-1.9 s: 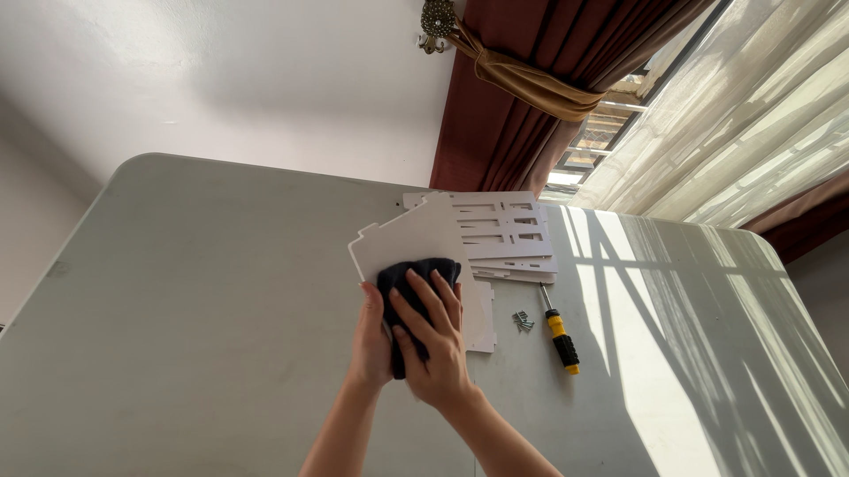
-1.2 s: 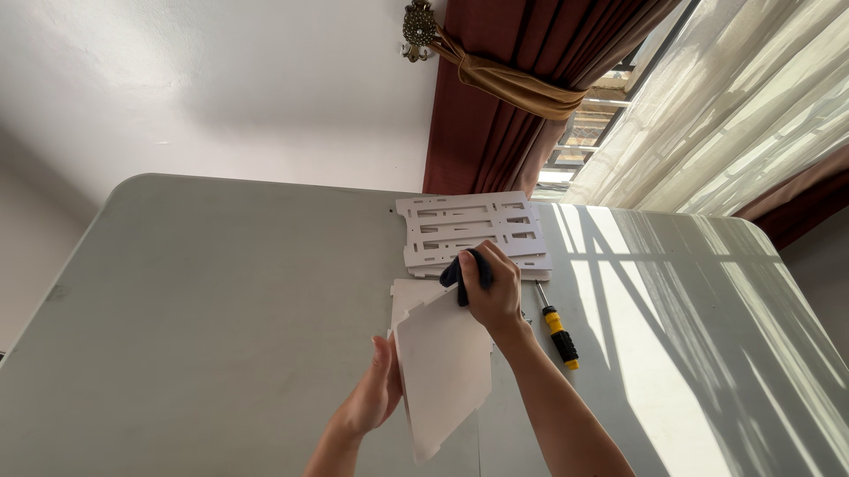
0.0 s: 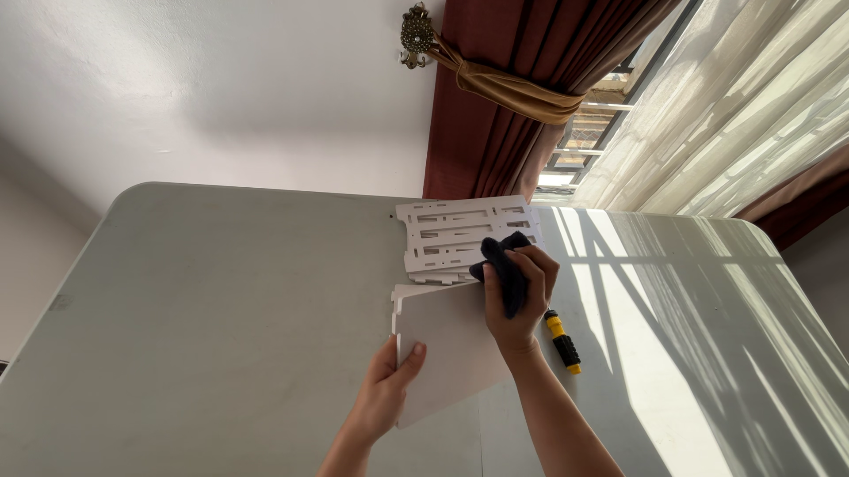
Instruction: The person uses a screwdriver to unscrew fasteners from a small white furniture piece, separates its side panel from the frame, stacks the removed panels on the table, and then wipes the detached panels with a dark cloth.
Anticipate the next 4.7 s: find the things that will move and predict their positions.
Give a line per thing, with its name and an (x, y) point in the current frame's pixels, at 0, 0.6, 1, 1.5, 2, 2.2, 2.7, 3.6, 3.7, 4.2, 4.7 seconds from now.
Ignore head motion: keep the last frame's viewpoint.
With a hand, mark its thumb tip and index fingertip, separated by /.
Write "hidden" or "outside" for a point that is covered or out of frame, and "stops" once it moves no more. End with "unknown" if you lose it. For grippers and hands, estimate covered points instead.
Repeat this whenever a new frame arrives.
solid white tabbed panel: (451, 347) (435, 299) (450, 308) (447, 317) (431, 303) (422, 324) (409, 293) (411, 302) (420, 324) (442, 334) (465, 325)
dark cloth: (504, 269) (414, 333) (429, 298) (425, 293) (404, 317) (436, 275) (402, 325) (392, 326) (434, 283) (494, 252) (532, 242)
left hand: (419, 344)/(435, 342) (357, 304)/(420, 292) (366, 316)/(423, 291) (361, 323)/(417, 298) (363, 328)/(399, 304) (391, 340)/(410, 322) (353, 325)/(376, 304) (356, 335)/(389, 312) (390, 343)/(404, 321) (403, 357)/(424, 355) (437, 359)/(454, 351)
right hand: (490, 266)/(509, 256) (400, 360)/(395, 315) (406, 324)/(414, 271) (407, 315)/(412, 267) (390, 342)/(391, 291) (424, 289)/(427, 245) (385, 351)/(386, 300) (382, 354)/(383, 302) (417, 297)/(425, 253) (495, 226)/(488, 252) (552, 217)/(528, 232)

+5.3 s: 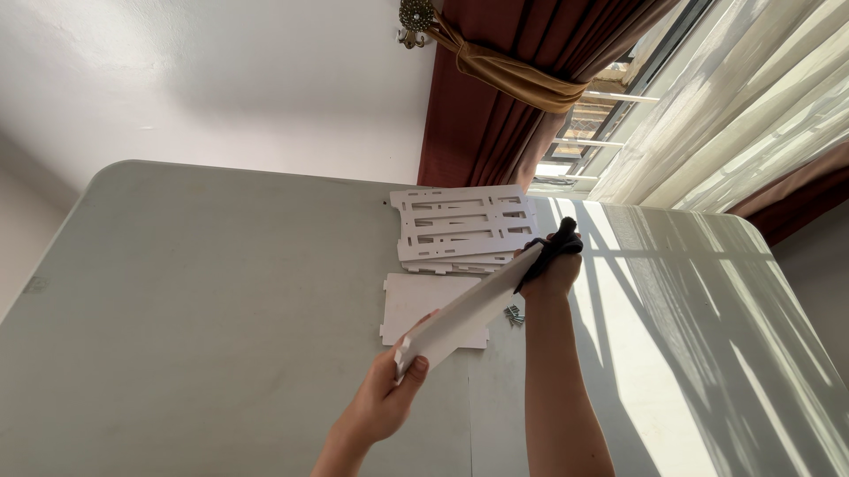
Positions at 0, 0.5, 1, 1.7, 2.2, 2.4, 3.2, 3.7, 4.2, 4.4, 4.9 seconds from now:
solid white tabbed panel: (464, 314) (435, 295) (421, 267) (418, 284) (414, 278) (387, 262) (434, 309) (377, 260) (391, 281) (383, 270) (377, 267)
dark cloth: (553, 249) (529, 248) (409, 317) (384, 325) (374, 306) (369, 326) (387, 275) (379, 310) (465, 251) (435, 291) (454, 251)
left hand: (422, 360)/(431, 324) (386, 319)/(412, 307) (365, 297)/(401, 284) (320, 303)/(398, 294) (310, 307)/(376, 281) (287, 295)/(355, 270) (349, 323)/(391, 289) (326, 299)/(353, 276) (351, 319)/(369, 300) (357, 303)/(376, 287) (354, 310)/(365, 301)
right hand: (574, 239)/(553, 243) (540, 235)/(536, 221) (396, 344)/(395, 301) (371, 359)/(359, 317) (356, 339)/(346, 300) (350, 358)/(341, 316) (367, 292)/(370, 246) (361, 336)/(361, 291) (464, 249)/(479, 227) (435, 290)/(453, 262) (453, 246)/(479, 216)

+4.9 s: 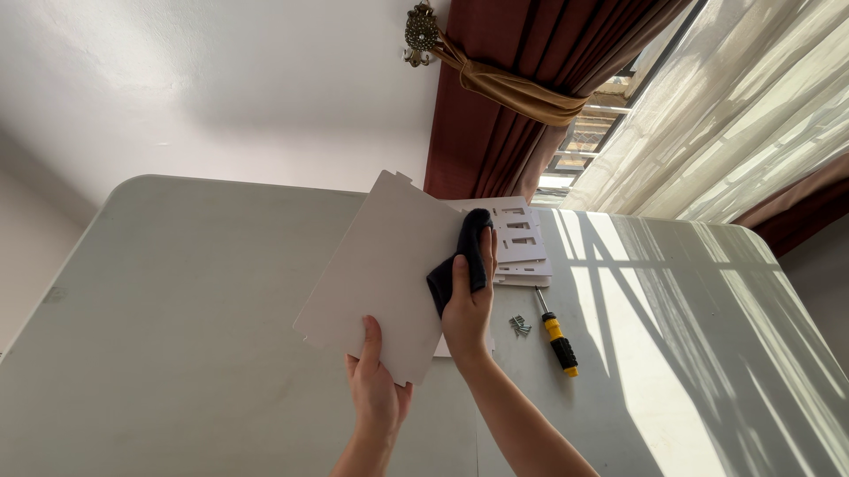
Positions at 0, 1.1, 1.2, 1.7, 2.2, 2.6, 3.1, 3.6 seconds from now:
solid white tabbed panel: (389, 276) (389, 293) (389, 296) (379, 267) (327, 258) (349, 279) (358, 271) (343, 267)
dark cloth: (463, 260) (481, 267) (482, 281) (458, 321) (409, 331) (443, 297) (440, 308) (421, 313)
left hand: (367, 318)/(376, 309) (360, 320)/(364, 314) (354, 321)/(361, 316) (259, 316)/(318, 282) (345, 295)/(358, 286) (385, 312)/(390, 297) (388, 301)/(391, 286) (370, 298)/(360, 285)
right hand: (462, 255)/(487, 226) (470, 246)/(473, 237) (469, 261)/(464, 262) (465, 282)/(453, 281) (400, 345)/(406, 312) (442, 280)/(462, 246) (437, 300)/(447, 267) (412, 322)/(416, 290)

